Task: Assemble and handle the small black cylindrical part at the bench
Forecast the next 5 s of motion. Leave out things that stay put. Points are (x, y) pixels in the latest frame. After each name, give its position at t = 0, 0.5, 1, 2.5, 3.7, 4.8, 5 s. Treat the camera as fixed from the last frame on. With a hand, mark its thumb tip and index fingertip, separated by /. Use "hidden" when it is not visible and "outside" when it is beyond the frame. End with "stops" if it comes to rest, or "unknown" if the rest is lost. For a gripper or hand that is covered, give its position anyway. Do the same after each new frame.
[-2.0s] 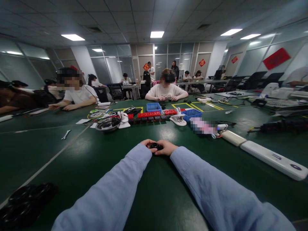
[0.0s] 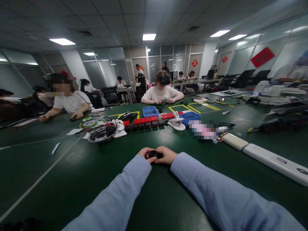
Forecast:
small black cylindrical part: (154, 155) (155, 157) (152, 156) (154, 161) (157, 165) stops
left hand: (155, 158)/(154, 151) (157, 159)/(153, 153) (156, 158)/(152, 152) (157, 164)/(152, 157) (156, 171)/(156, 160) stops

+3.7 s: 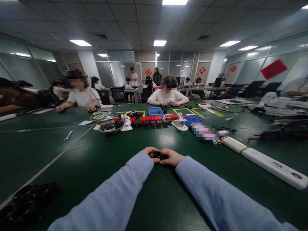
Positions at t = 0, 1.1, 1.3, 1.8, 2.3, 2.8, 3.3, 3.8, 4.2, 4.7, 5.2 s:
right hand: (161, 163)/(158, 159) (158, 164)/(157, 155) (160, 164)/(158, 157) (160, 164)/(158, 158) (157, 158)/(161, 155) (159, 164)/(157, 157) stops

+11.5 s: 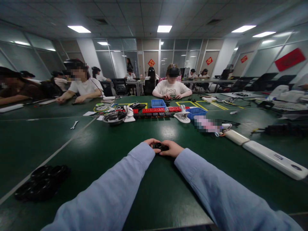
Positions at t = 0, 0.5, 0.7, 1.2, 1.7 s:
right hand: (160, 155)/(159, 149) (158, 147)/(161, 147) (158, 151)/(162, 147) (160, 142)/(162, 136) (160, 144)/(156, 140)

